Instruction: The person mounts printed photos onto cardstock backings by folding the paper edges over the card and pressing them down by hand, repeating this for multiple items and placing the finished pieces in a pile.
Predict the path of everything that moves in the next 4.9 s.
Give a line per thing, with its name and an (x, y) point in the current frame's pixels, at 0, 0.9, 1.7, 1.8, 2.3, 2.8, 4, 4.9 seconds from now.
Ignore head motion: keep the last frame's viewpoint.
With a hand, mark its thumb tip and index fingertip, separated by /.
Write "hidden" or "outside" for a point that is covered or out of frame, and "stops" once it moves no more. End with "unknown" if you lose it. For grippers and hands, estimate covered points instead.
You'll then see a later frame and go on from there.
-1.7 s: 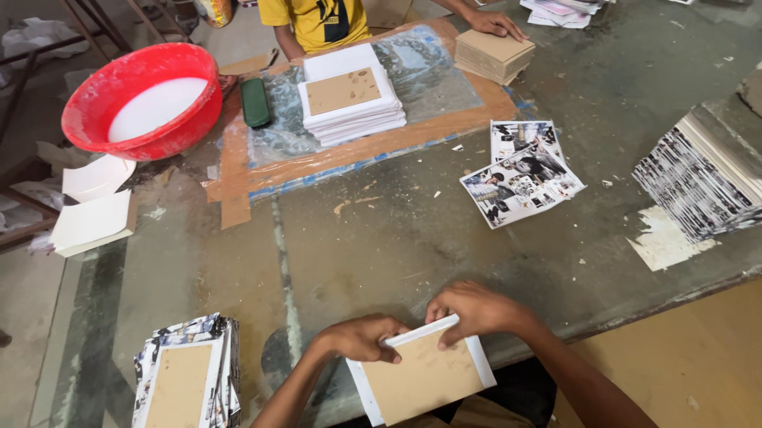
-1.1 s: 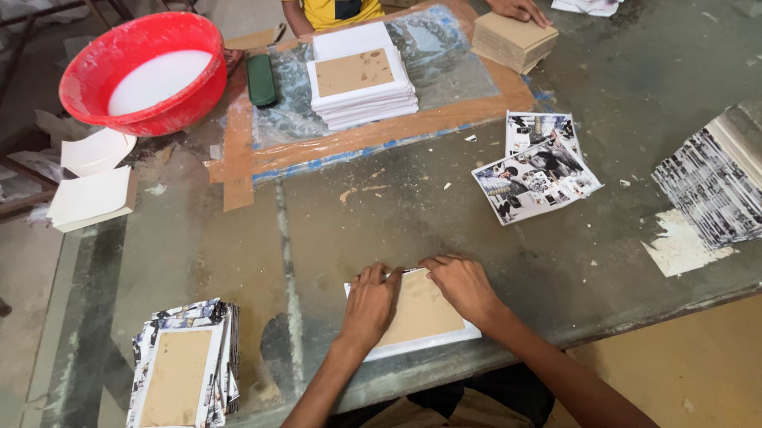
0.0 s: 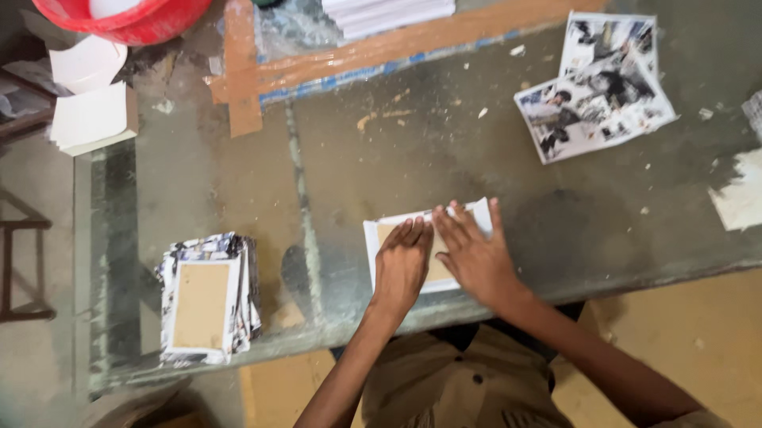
tan card with photo paper wrapped around its edges: (431, 250) (429, 240) (426, 252) (421, 252) (415, 256) (409, 263) (442, 317) (429, 274)
left hand: (420, 244)/(424, 222) (436, 254)/(404, 207) (411, 250)/(365, 219) (412, 248)/(360, 219) (408, 232)/(390, 238) (392, 239)/(379, 253) (419, 307)/(425, 285) (410, 266)/(419, 240)
right hand: (437, 256)/(437, 213) (444, 253)/(491, 194) (436, 260)/(466, 206) (433, 260)/(477, 207) (405, 274)/(460, 215) (408, 282)/(487, 234) (447, 301)/(441, 271) (440, 267)/(434, 238)

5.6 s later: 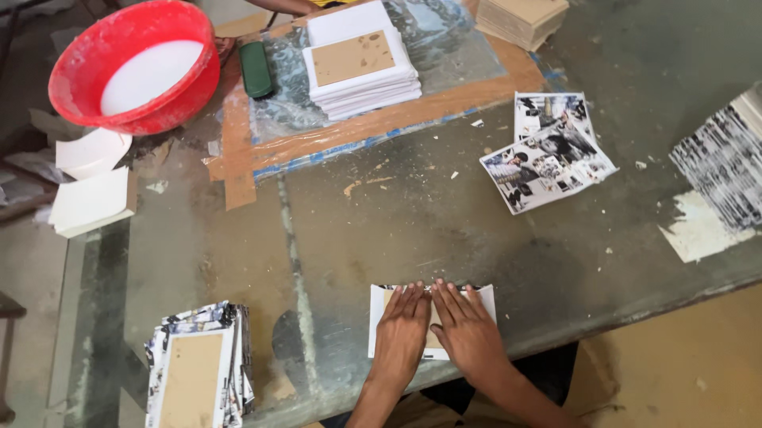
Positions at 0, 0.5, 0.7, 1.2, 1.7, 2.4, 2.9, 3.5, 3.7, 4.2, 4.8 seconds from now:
tan card with photo paper wrapped around its edges: (431, 321) (431, 317) (431, 319) (425, 304) (436, 303) (467, 279) (444, 280) (446, 284) (438, 287) (436, 298) (434, 315)
left hand: (418, 317)/(422, 292) (391, 309)/(356, 284) (425, 303)/(406, 278) (397, 299)/(401, 304) (394, 316)/(401, 337) (179, 294)/(245, 183) (405, 307)/(373, 266) (399, 301)/(391, 272) (398, 297)/(399, 310) (408, 303)/(405, 319) (413, 304)/(409, 329)
right hand: (431, 328)/(436, 287) (468, 331)/(510, 294) (414, 359)/(463, 282) (461, 329)/(516, 288) (455, 306)/(451, 286) (487, 288)/(485, 274) (423, 290)/(419, 281) (448, 284)/(443, 275) (460, 284)/(454, 273) (451, 299)/(446, 287) (447, 314)/(438, 311)

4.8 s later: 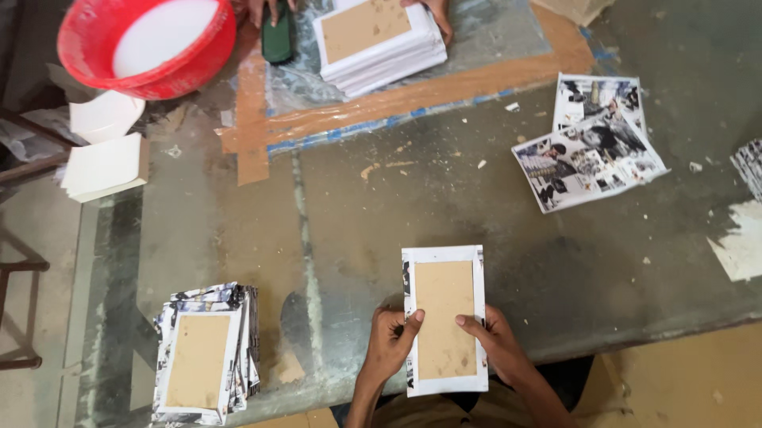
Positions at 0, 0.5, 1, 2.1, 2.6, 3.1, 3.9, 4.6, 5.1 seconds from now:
tan card with photo paper wrapped around its edges: (444, 320) (446, 312) (444, 301) (453, 302) (431, 342) (409, 343) (288, 49) (295, 24) (346, 290)
left hand: (422, 310)/(416, 334) (430, 311)/(430, 321) (406, 296)/(400, 284) (431, 340)/(438, 322) (408, 373)/(409, 349) (435, 383)/(427, 349) (267, 87)/(287, 40) (289, 64)/(291, 32) (365, 339)/(366, 316)
right hand: (458, 318)/(448, 312) (462, 315)/(452, 314) (459, 311)/(452, 308) (471, 320)/(459, 302) (551, 313)/(496, 309) (469, 342)/(459, 336) (480, 326)/(512, 308) (486, 315)/(507, 300) (476, 317)/(462, 278)

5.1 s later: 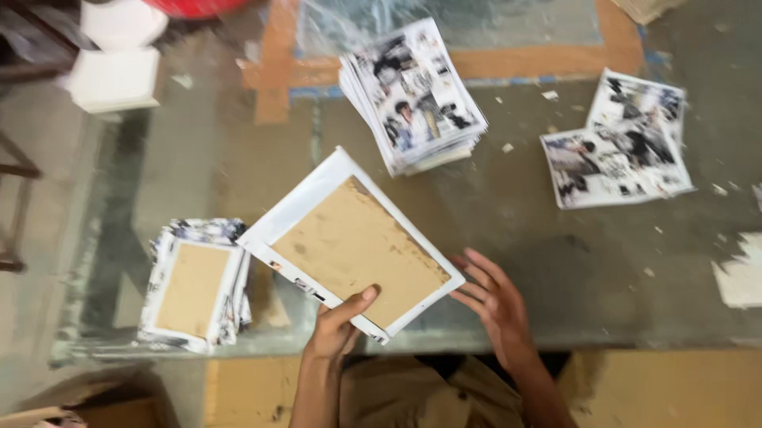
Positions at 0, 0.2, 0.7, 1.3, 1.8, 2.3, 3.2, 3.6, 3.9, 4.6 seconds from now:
tan card with photo paper wrapped around its edges: (354, 247) (376, 285) (421, 327) (455, 270) (435, 292) (436, 285) (446, 283) (438, 278) (438, 282) (440, 289)
left hand: (367, 299)/(369, 276) (390, 326)/(392, 300) (370, 321)/(395, 267) (410, 266)/(434, 248) (413, 279)/(424, 250) (254, 107)/(274, 95) (443, 306)/(443, 248) (434, 301)/(440, 239) (472, 301)/(475, 243) (439, 300)/(419, 252)
right hand: (486, 296)/(474, 255) (444, 326)/(433, 261) (470, 337)/(457, 308) (477, 270)/(465, 250) (453, 283)/(448, 256) (436, 287)/(440, 253) (447, 291)/(453, 255) (454, 301)/(506, 256) (461, 305)/(490, 249) (455, 310)/(492, 255)

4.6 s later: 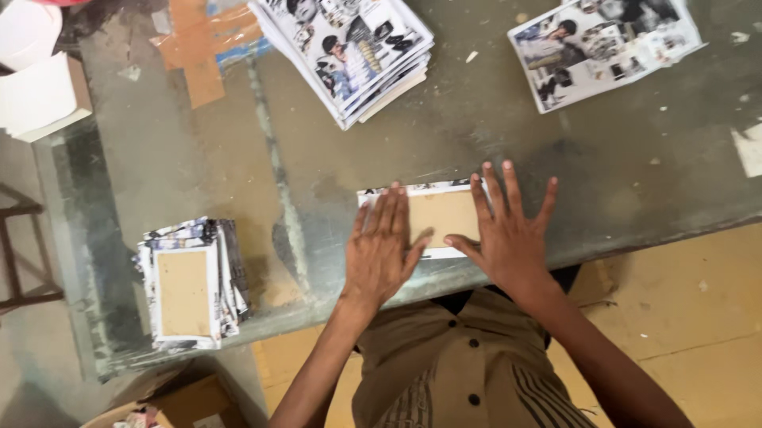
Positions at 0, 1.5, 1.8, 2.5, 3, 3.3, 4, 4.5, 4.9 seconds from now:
tan card with photo paper wrapped around its edges: (426, 221) (422, 240) (429, 231) (425, 217) (433, 223) (382, 217) (407, 221) (419, 245) (408, 217)
left hand: (425, 233)/(397, 187) (296, 387)/(317, 315) (425, 249)/(408, 178) (368, 185)/(316, 123) (190, 338)/(173, 323) (209, 285)/(186, 264) (388, 192)/(370, 204) (401, 232)/(404, 239) (364, 164)/(381, 183)
right hand: (445, 240)/(476, 176) (521, 346)/(474, 291) (444, 238)/(465, 168) (458, 224)/(496, 168) (543, 240)/(581, 198) (407, 262)/(422, 194) (442, 244)/(513, 195) (446, 224)/(459, 188) (454, 158)/(431, 171)

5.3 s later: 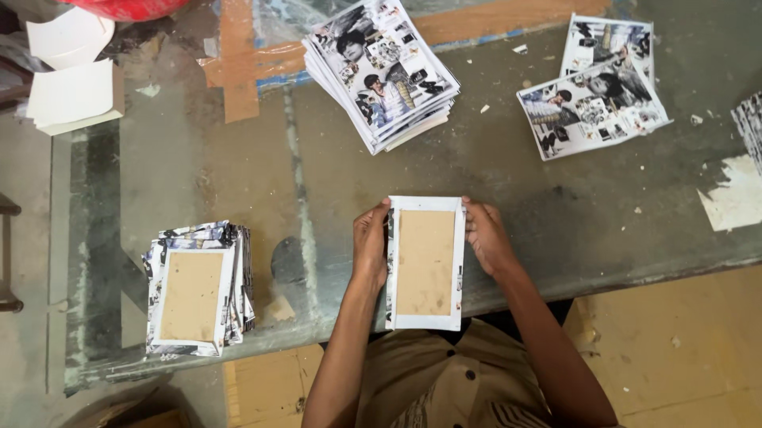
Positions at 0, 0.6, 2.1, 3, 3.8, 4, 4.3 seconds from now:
tan card with photo paper wrapped around its edges: (425, 263) (430, 262) (430, 281) (424, 276) (420, 276) (416, 271) (428, 150)
left hand: (386, 198)/(398, 217) (406, 208)/(410, 207) (405, 239)/(417, 235) (464, 139)/(456, 107) (453, 215)/(436, 205) (441, 210)/(434, 205) (402, 213)/(406, 195)
right hand: (466, 197)/(455, 207) (457, 206)/(447, 208) (431, 262)/(429, 229) (430, 259)/(482, 211) (421, 294)/(476, 222) (430, 290)/(491, 229) (488, 246)/(515, 199)

